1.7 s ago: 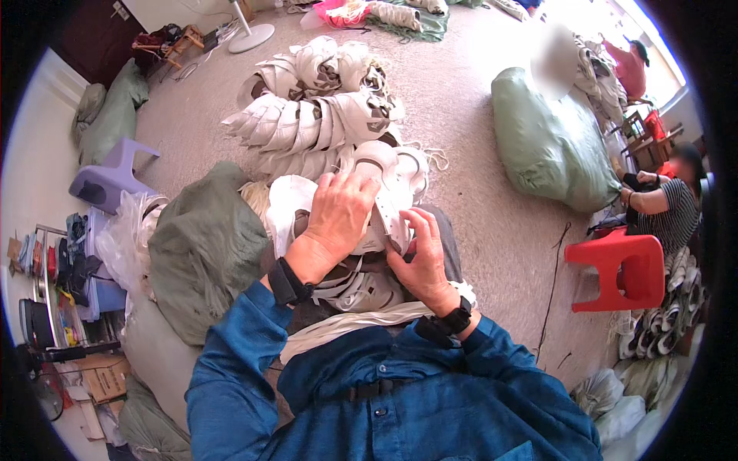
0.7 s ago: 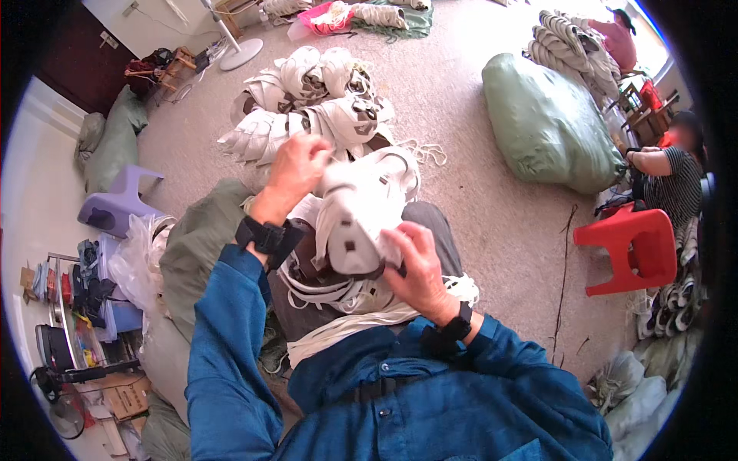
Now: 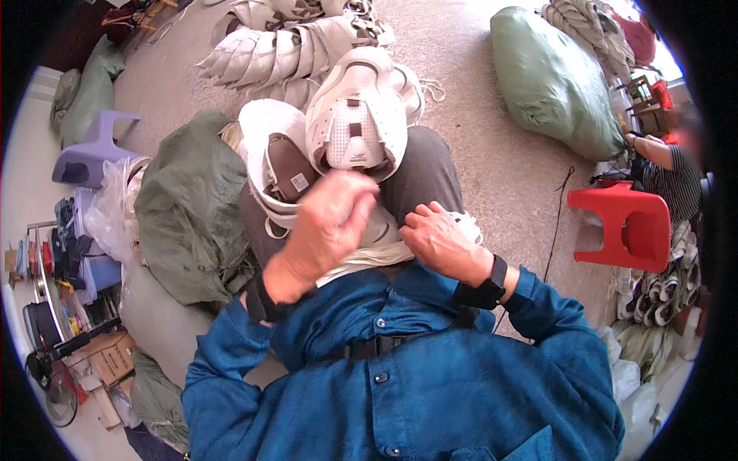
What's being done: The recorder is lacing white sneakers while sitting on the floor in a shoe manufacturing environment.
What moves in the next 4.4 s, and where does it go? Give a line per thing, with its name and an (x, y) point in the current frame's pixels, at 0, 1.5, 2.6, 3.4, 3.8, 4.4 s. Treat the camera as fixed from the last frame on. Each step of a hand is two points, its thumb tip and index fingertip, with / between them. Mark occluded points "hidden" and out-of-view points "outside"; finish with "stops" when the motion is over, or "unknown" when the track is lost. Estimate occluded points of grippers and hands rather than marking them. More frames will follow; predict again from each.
flat white shoelace: hidden (381, 213) (386, 135) (386, 132) (389, 136) (371, 130)
left hand: (369, 199)/(372, 186) (303, 220)/(302, 219) (389, 162)/(380, 141) (391, 166)/(381, 143) (394, 165)/(385, 143) (369, 148)/(363, 145)
right hand: (415, 245)/(415, 243) (464, 206)/(453, 220) (395, 133)/(386, 131) (400, 132)/(398, 127) (389, 128)/(393, 124) (385, 136)/(396, 133)

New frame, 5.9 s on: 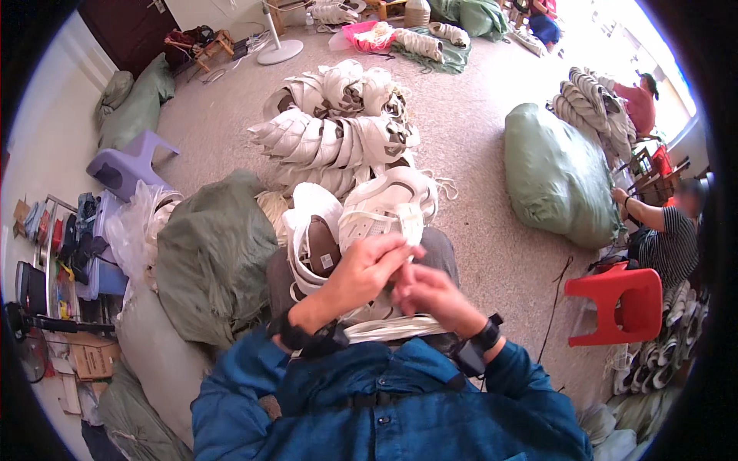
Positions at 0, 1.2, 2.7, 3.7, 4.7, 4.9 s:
flat white shoelace: (408, 236) (437, 262) (392, 218) (397, 232) (385, 232) (385, 231)
left hand: (405, 252)/(416, 260) (384, 273)/(386, 274) (378, 230)/(379, 222) (377, 244)/(402, 217) (382, 227)/(392, 202) (382, 226)/(391, 203)
right hand: (408, 277)/(398, 278) (489, 253)/(486, 246) (400, 208)/(401, 202) (414, 222)/(408, 223) (400, 229)/(400, 228) (399, 228)/(398, 228)

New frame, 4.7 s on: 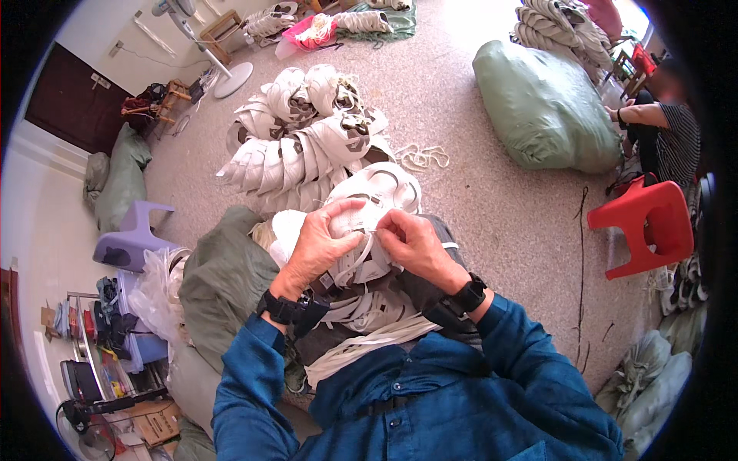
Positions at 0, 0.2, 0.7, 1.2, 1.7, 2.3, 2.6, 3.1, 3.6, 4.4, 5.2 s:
flat white shoelace: (367, 240) (367, 238) (363, 236) (363, 227) (351, 246) (362, 256) (376, 206) (389, 208) (399, 224) (380, 212) (369, 215)
left hand: (361, 236)/(365, 206) (361, 235)/(365, 207) (360, 233)/(365, 207) (353, 215)/(370, 201) (349, 265)/(346, 255) (358, 273)/(361, 277) (326, 262)/(335, 262) (330, 234)/(332, 232) (346, 218)/(346, 212) (354, 232)/(342, 203) (336, 228)/(336, 216)
right hand: (382, 231)/(382, 230) (380, 230)/(381, 230) (370, 231)/(373, 228) (369, 233)/(374, 227) (346, 231)/(343, 225) (363, 249)/(349, 228) (397, 168)/(385, 158) (475, 169)/(463, 170) (458, 221)/(451, 214) (379, 252)/(364, 233) (361, 242)/(351, 230)

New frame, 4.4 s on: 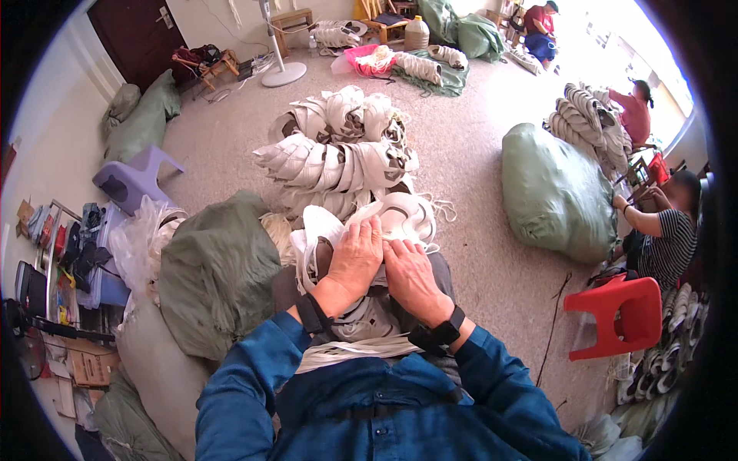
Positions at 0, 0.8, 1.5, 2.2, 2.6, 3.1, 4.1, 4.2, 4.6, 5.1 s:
white sneaker upper: (385, 236) (376, 236) (379, 245) (377, 238) (377, 238) (377, 238) (377, 238) (377, 238) (369, 236) (366, 238)
flat white shoelace: (401, 234) (391, 234) (375, 270) (358, 265) (347, 279) (379, 268) (406, 313) (408, 307) (387, 266) (383, 253)
left hand: (372, 245)/(371, 216) (358, 236)/(361, 226) (366, 264)/(363, 254) (352, 283)/(350, 277) (336, 288)/(339, 273) (362, 272)/(363, 260) (407, 325)/(406, 320) (409, 325)/(407, 321) (387, 288)/(385, 281) (388, 286)/(385, 281)
right hand: (390, 268)/(383, 247) (376, 255)/(372, 242) (404, 321)/(407, 320) (358, 273)/(357, 265) (356, 281)/(355, 275) (385, 288)/(384, 281) (459, 283)/(451, 282) (420, 267)/(418, 260) (383, 230)/(383, 225) (389, 228)/(386, 222)

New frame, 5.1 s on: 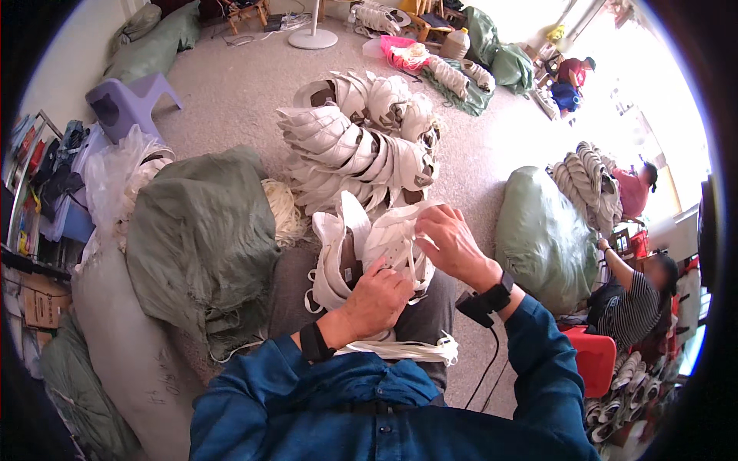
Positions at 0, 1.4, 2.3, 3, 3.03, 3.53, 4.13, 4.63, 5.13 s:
flat white shoelace: (411, 263) (406, 246) (409, 249) (422, 303) (424, 310) (417, 324) (409, 307) (438, 308) (406, 331)
left hand: (406, 297)/(404, 291) (403, 294)/(399, 289) (401, 292)/(395, 288) (422, 342)/(414, 362) (421, 356)/(409, 377) (423, 381)/(411, 402) (421, 335)/(410, 329) (447, 323)/(433, 334) (411, 383)/(408, 396)
right hand: (423, 240)/(422, 233) (433, 258)/(437, 255) (464, 252)/(466, 247) (416, 214)/(425, 201) (417, 214)/(426, 201) (441, 216)/(444, 204) (421, 346)/(409, 331) (463, 235)/(462, 222) (411, 211)/(423, 205)

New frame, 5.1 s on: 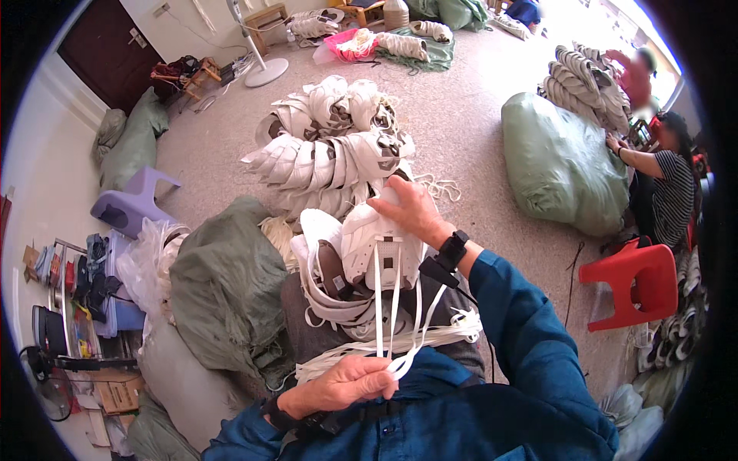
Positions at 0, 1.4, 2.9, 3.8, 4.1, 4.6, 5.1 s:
flat white shoelace: (392, 323) (397, 321) (413, 276) (413, 259) (377, 249) (381, 253) (379, 254)
left hand: (393, 377)/(402, 389) (433, 403)/(424, 394) (354, 260)/(352, 276) (400, 284)/(396, 267) (406, 267)/(394, 246) (407, 273)/(401, 247) (406, 278)/(400, 252)
right hand: (373, 201)/(388, 188) (427, 244)/(426, 239) (490, 273)/(480, 283) (597, 225)/(593, 223) (430, 264)/(423, 266) (417, 254)/(420, 253) (409, 257)/(416, 253)

